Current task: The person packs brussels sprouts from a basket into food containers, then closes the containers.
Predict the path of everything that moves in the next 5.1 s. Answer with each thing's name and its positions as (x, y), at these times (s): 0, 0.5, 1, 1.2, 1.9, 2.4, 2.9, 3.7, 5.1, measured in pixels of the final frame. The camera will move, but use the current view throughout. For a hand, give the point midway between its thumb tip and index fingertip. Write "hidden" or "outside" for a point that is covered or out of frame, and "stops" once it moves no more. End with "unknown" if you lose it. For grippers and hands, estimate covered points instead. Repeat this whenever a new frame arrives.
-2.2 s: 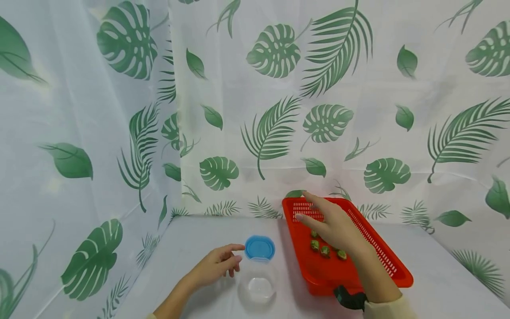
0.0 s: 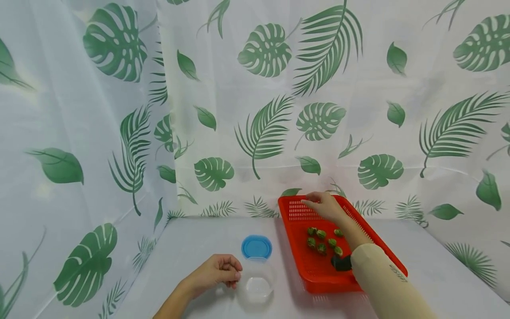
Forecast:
green brussels sprout: (321, 234) (321, 234) (321, 234) (321, 234) (321, 234) (323, 236) (324, 237) (324, 237) (308, 212)
right hand: (312, 200) (315, 208) (317, 214) (316, 219) (323, 229) (327, 233) (329, 235) (330, 233) (315, 209)

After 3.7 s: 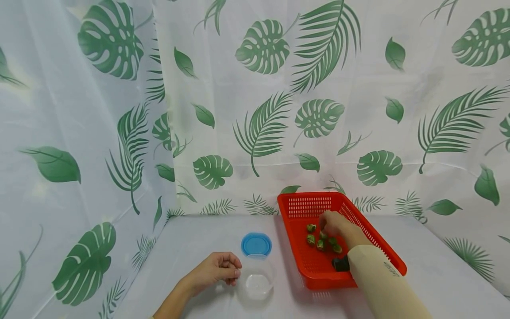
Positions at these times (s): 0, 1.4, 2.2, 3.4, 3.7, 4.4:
green brussels sprout: (324, 234) (307, 209) (289, 190) (276, 206) (276, 209) (270, 220)
right hand: (330, 230) (314, 207) (301, 188) (290, 204) (290, 207) (282, 217)

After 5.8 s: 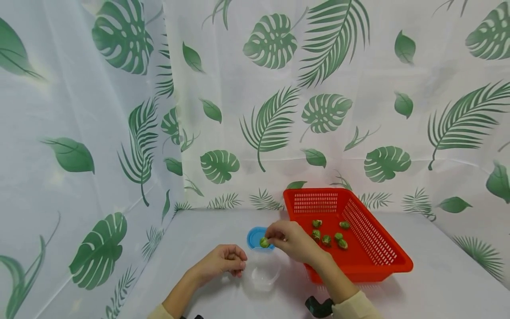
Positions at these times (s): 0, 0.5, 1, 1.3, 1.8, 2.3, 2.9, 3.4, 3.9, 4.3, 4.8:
green brussels sprout: (265, 243) (262, 252) (257, 260) (255, 263) (255, 266) (255, 267) (255, 268) (263, 269) stops
right hand: (274, 240) (271, 249) (265, 257) (263, 261) (263, 264) (264, 265) (266, 266) (267, 248) (274, 228) (282, 211) (296, 196)

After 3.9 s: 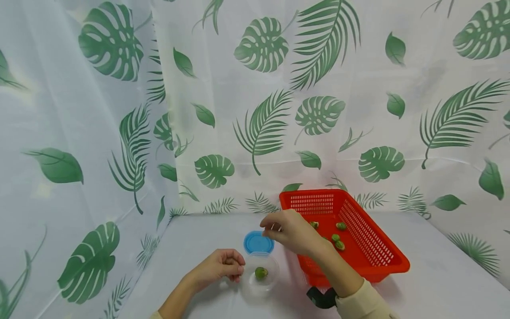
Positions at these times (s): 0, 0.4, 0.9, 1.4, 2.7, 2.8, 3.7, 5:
right hand: (270, 231) (277, 214) (292, 199) (299, 194) (314, 196) (314, 197) (315, 207) (319, 223)

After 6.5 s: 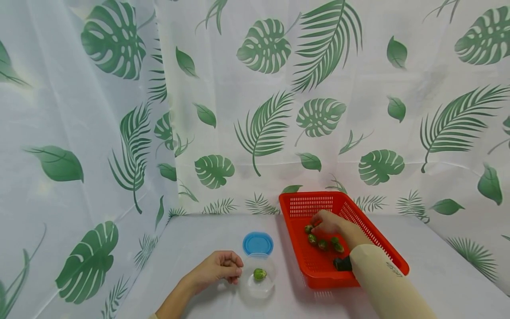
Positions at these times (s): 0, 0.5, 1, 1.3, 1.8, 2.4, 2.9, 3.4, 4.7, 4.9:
green brussels sprout: (309, 229) (307, 230) (306, 230) (306, 230) (307, 230) (307, 231) (307, 228) (302, 229) (303, 238) (303, 238)
right hand: (319, 228) (316, 228) (315, 228) (315, 230) (316, 231) (315, 231) (316, 229) (312, 228) (312, 235) (312, 235)

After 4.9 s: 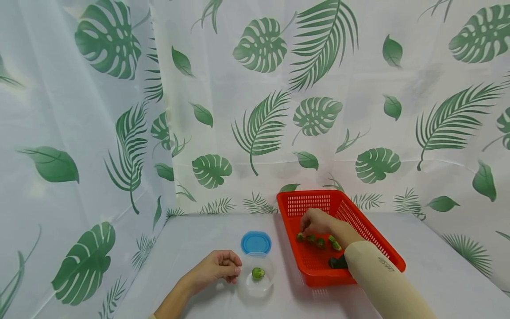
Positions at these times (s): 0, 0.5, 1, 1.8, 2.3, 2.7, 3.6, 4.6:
green brussels sprout: (300, 237) (302, 236) (299, 228) (296, 208) (285, 198) (278, 196) (268, 200) (257, 217)
right hand: (310, 234) (309, 231) (307, 224) (306, 206) (297, 197) (290, 195) (281, 198) (271, 214)

